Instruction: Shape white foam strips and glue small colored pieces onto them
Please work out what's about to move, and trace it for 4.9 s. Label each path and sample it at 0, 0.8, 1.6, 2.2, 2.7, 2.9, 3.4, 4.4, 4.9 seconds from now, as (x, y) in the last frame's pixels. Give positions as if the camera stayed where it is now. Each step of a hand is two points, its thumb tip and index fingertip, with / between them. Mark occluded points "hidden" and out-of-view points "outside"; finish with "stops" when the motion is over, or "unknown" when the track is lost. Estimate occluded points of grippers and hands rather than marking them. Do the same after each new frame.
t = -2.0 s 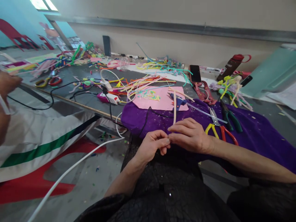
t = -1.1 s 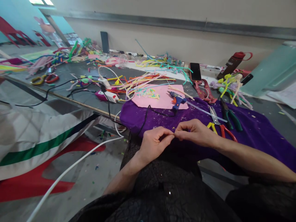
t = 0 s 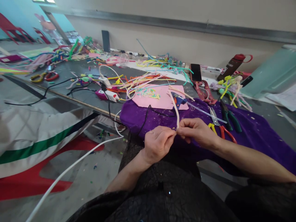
white fuzzy strip: (177, 112) (183, 116) (175, 131) (216, 145) (186, 117) (175, 122) (193, 127) (211, 132) (208, 156)
left hand: (174, 137)/(176, 137) (174, 133)/(172, 137) (175, 138)/(175, 138) (176, 141)/(175, 142) (171, 136)/(174, 134) (172, 136)/(173, 136) (175, 145)/(175, 146) (173, 140)/(174, 139) (176, 142)/(174, 144)
right hand: (178, 130)/(183, 137) (179, 137)/(174, 135) (179, 133)/(182, 139) (180, 141)/(178, 140) (173, 134)/(178, 139) (177, 134)/(179, 139) (182, 153)/(169, 134) (177, 137)/(179, 139) (180, 145)/(176, 142)

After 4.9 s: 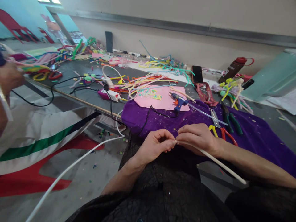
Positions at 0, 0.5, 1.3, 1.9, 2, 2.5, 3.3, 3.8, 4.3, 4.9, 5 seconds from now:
white fuzzy strip: (209, 157) (194, 116) (216, 171) (218, 142) (204, 124) (214, 153) (192, 114) (176, 127) (176, 128) (175, 129) (196, 147)
left hand: (177, 142)/(175, 144) (174, 139)/(176, 137) (175, 144)/(174, 146) (175, 145)/(176, 145) (175, 141)/(178, 140) (176, 136)/(174, 139) (173, 136)/(176, 134) (174, 130)/(173, 132) (170, 121)/(174, 129) (171, 129)/(171, 130) (170, 131)/(172, 131)
right hand: (181, 145)/(177, 142) (177, 137)/(178, 139) (181, 146)/(178, 145) (180, 144)/(182, 146) (179, 136)/(181, 140) (181, 138)/(177, 135) (177, 131)/(180, 136) (185, 128)/(182, 124) (189, 132)/(182, 129) (183, 131)/(182, 131) (182, 132)/(182, 133)

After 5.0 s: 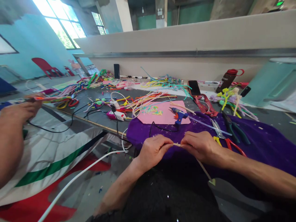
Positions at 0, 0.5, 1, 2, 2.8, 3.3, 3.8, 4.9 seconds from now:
white fuzzy strip: (198, 162) (183, 151) (179, 153) (175, 164) (175, 170) (177, 156) (175, 153) (178, 150)
left hand: (171, 146)/(173, 146) (177, 138)/(176, 135) (176, 136)/(175, 139) (182, 141)/(183, 146) (185, 148)/(186, 154) (179, 143)/(181, 145) (177, 140)/(179, 140) (172, 145)/(172, 143)
right hand: (183, 147)/(184, 148) (179, 138)/(179, 141) (182, 131)/(183, 138) (183, 141)/(177, 136) (185, 145)/(180, 144) (183, 137)/(177, 136) (178, 146)/(176, 145) (180, 152)/(182, 155)

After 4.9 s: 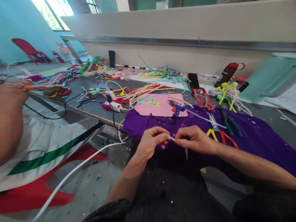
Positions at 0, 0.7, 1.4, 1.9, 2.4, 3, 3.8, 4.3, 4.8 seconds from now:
white fuzzy strip: (175, 141) (196, 160) hidden hidden (188, 144) (197, 151) (185, 147) (170, 141) (178, 133)
left hand: (169, 136)/(169, 134) (174, 137)/(172, 137) (177, 136)/(175, 136) (176, 133)/(175, 133) (170, 131)/(169, 134) (175, 136)/(173, 138) (170, 130)/(171, 130) (170, 128)/(171, 130) (181, 133)/(178, 139)
right hand: (177, 142)/(178, 145) (177, 140)/(176, 139) (179, 138)/(180, 141) (181, 135)/(180, 138) (178, 131)/(177, 139) (177, 139)/(177, 143) (174, 136)/(172, 141) (175, 138)/(172, 140) (181, 130)/(178, 131)

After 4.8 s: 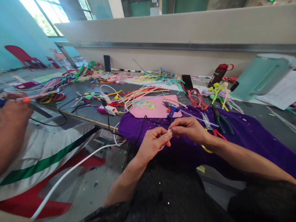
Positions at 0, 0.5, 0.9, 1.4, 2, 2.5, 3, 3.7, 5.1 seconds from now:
white fuzzy strip: (169, 133) (164, 145) (137, 151) (133, 163) (169, 136) (162, 162) (173, 151) (192, 163) (198, 157)
left hand: (172, 134)/(170, 140) (169, 134)/(170, 137) (167, 137)/(168, 137) (169, 140)/(169, 140) (169, 140)/(169, 141) (169, 140)/(169, 142) (169, 138)/(167, 138) (166, 142)/(167, 142) (165, 138)/(164, 139)
right hand: (172, 131)/(170, 132) (170, 129)/(170, 131) (171, 132)/(170, 131) (171, 137)/(170, 136) (170, 139)/(168, 137) (171, 133)/(169, 130) (169, 134)/(168, 135) (169, 144)/(168, 146) (168, 137)/(168, 143)

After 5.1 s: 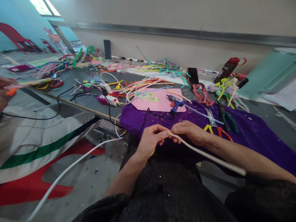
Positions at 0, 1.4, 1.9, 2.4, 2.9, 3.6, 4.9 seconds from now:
white fuzzy strip: (203, 154) (197, 161) (200, 146) (193, 145) (187, 147) (167, 166) (174, 160)
left hand: (170, 132)/(168, 133) (174, 141)/(173, 142) (168, 132)/(167, 133) (169, 132)/(170, 130) (169, 133)/(167, 133) (171, 131)/(172, 134) (175, 134)/(174, 138)
right hand: (173, 132)/(172, 138) (176, 142)/(173, 143) (172, 138)/(170, 138) (170, 136)/(170, 142) (170, 141)/(170, 147) (174, 127)/(169, 124) (173, 130)/(171, 132)

